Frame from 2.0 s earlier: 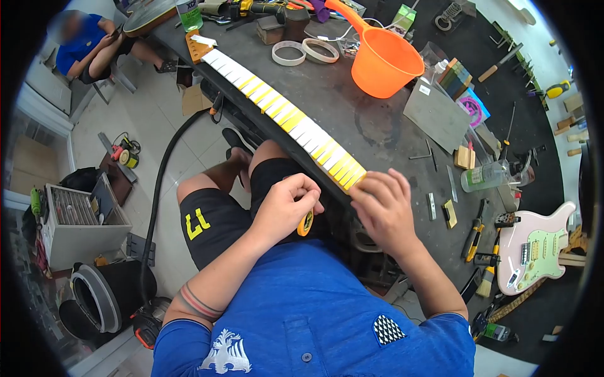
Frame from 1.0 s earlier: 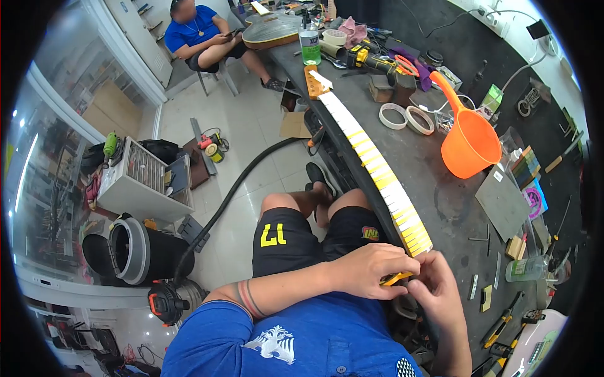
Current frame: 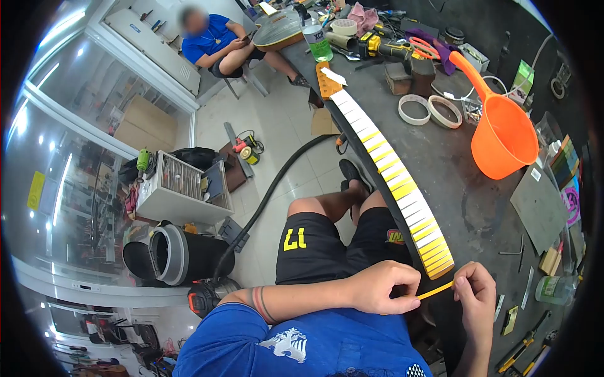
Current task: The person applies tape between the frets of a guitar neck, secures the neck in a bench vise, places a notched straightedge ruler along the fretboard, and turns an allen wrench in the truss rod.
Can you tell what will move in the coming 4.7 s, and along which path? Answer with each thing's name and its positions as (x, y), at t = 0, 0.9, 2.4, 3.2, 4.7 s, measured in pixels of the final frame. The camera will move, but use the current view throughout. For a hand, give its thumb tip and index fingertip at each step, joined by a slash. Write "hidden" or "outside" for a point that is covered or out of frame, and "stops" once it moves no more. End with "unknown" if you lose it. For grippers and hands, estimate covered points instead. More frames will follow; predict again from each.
yellow tape roll: (400, 293) (399, 308) hidden hidden hidden
left hand: (411, 307)/(405, 298) (418, 296)/(422, 292) (426, 283)/(424, 286) stops
right hand: (457, 276)/(457, 285) (460, 267)/(460, 272) (456, 258)/(459, 265) stops

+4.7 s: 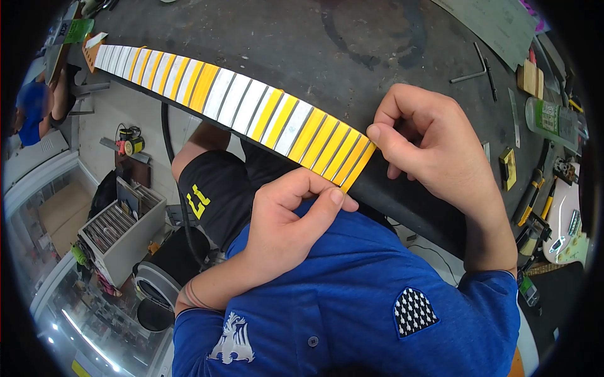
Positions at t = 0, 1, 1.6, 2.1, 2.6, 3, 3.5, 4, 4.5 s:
yellow tape roll: hidden hidden hidden hidden hidden hidden (339, 198) (278, 221) (266, 213)
left hand: (337, 191)/(343, 197) (337, 188)/(337, 195) (336, 187)/(340, 192) (336, 187)/(339, 191) (336, 187)/(343, 189) (334, 189)/(338, 190) (330, 185)/(336, 191) (261, 269)/(255, 262) (206, 252)/(164, 104)
right hand: (369, 130)/(384, 136) (368, 128)/(375, 140) (370, 139)/(377, 144) (368, 150)/(376, 144) (367, 196)/(356, 189) (348, 190)/(358, 170) (345, 180)/(361, 179) (286, 295)/(271, 274) (255, 274)/(239, 282)

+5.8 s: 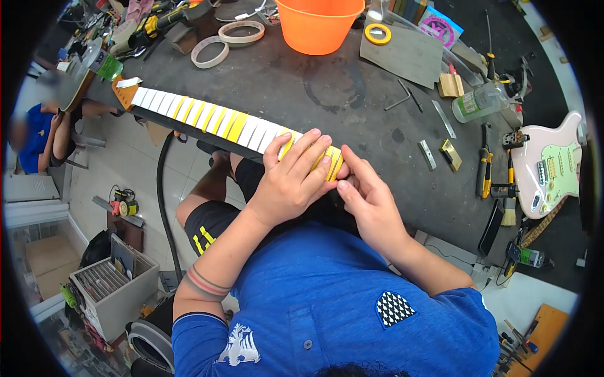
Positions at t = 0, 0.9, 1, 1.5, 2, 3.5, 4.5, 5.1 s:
taped guitar neck: (236, 126) (219, 109) (215, 110) (216, 124) (238, 131) (253, 98) (237, 104) (237, 104)
teal bench vise: hidden hidden hidden hidden hidden (402, 225) (401, 268) (439, 323)
small silver metal bar: (428, 155) (428, 155) (428, 155) (428, 155) (428, 155) (428, 155) (430, 158) (470, 159)
left hand: (334, 184)/(326, 163) (284, 170)/(287, 148) (230, 150)/(229, 125) (204, 130)/(216, 109) (212, 130)/(232, 115) (229, 133)/(259, 98) (409, 165)/(433, 163) (463, 151)/(467, 150)
right hand: (338, 185)/(339, 148) (363, 180)/(364, 145) (368, 175)/(371, 142) (376, 175)/(380, 145) (382, 167)/(388, 142) (377, 227)/(394, 226) (389, 285)/(401, 276) (394, 365)/(422, 349)

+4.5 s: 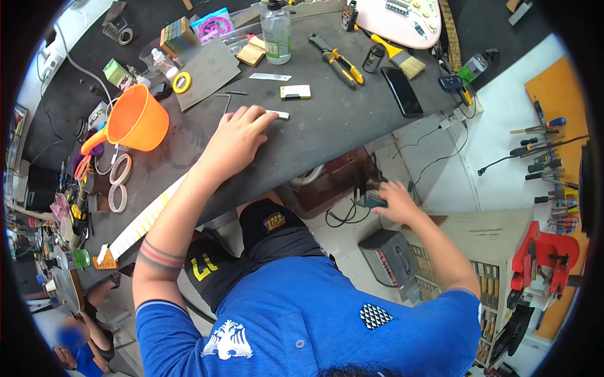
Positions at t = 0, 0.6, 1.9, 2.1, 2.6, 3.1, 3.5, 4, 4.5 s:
taped guitar neck: (162, 204) (162, 204) (171, 207) (174, 206) (199, 197) (206, 197) stops
teal bench vise: (371, 193) (375, 217) (254, 142) (245, 143) (267, 135) stops
small silver metal bar: (277, 114) (313, 76) stops
left hand: (260, 139)/(272, 118) (294, 81)/(297, 77) (153, 231)/(139, 208) (154, 231)/(139, 205) (178, 220)/(165, 189) (187, 216)/(176, 185) stops
right hand: (375, 213)/(379, 198) (377, 282)/(392, 249) (282, 182)/(276, 164) (266, 144)/(271, 128) (231, 79)/(238, 91) (232, 74)/(231, 75) (238, 64)/(230, 68) (232, 63)/(230, 70) (227, 66)/(225, 76)

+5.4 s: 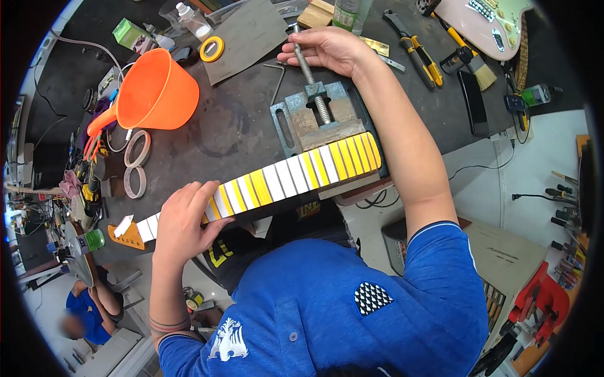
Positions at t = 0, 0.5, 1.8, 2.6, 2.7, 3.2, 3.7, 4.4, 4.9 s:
taped guitar neck: (247, 192) (248, 192) (248, 193) (250, 192) (249, 194) (225, 203) (198, 213) (172, 227) (164, 226)
teal bench vise: (326, 126) (326, 127) (325, 128) (326, 129) (325, 130) (315, 128) (315, 119) hidden hidden
wooden neck support block: (113, 187) (113, 187) (113, 187) (113, 187) (113, 187) (113, 187) (113, 187) (112, 188) (123, 197)
left hand: (229, 221)/(215, 184) (228, 222)/(214, 185) (228, 222)/(214, 185) (228, 223)/(215, 186) (228, 223)/(215, 185) (205, 224)/(212, 183) (193, 227)/(185, 196) (158, 230)/(148, 210) (151, 240)/(134, 234)
right hand: (289, 32)/(285, 42) (287, 32)/(278, 42) (295, 31)/(284, 37) (288, 31)/(282, 27) (276, 45)/(264, 35) (273, 50)/(259, 50) (272, 61)/(272, 62) (107, 190)/(96, 195) (115, 217)/(97, 209)

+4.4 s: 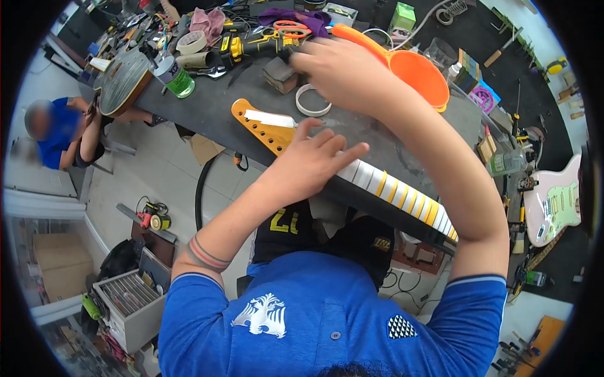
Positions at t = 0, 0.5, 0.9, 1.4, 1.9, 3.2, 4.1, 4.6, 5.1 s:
taped guitar neck: (363, 176) (343, 165) (346, 166) (340, 166) (372, 180) (400, 197) (405, 200) (434, 216) (437, 219)
wooden neck support block: (281, 75) (275, 92) (351, 132) (343, 149) hidden hidden hidden hidden hidden
left hand: (328, 162)/(364, 146) (289, 156)/(297, 137) (292, 154)/(295, 147) (290, 157)/(297, 147) (324, 193)/(357, 141) (328, 192)/(349, 155) (338, 194)/(362, 156) (433, 213)/(438, 188) (430, 215)/(434, 193)
right hand: (323, 80)/(304, 66) (290, 101)/(274, 73) (346, 141)/(345, 112) (337, 142)/(337, 144) (459, 155)/(461, 150) (470, 153)/(472, 151) (514, 180)/(519, 177) unknown

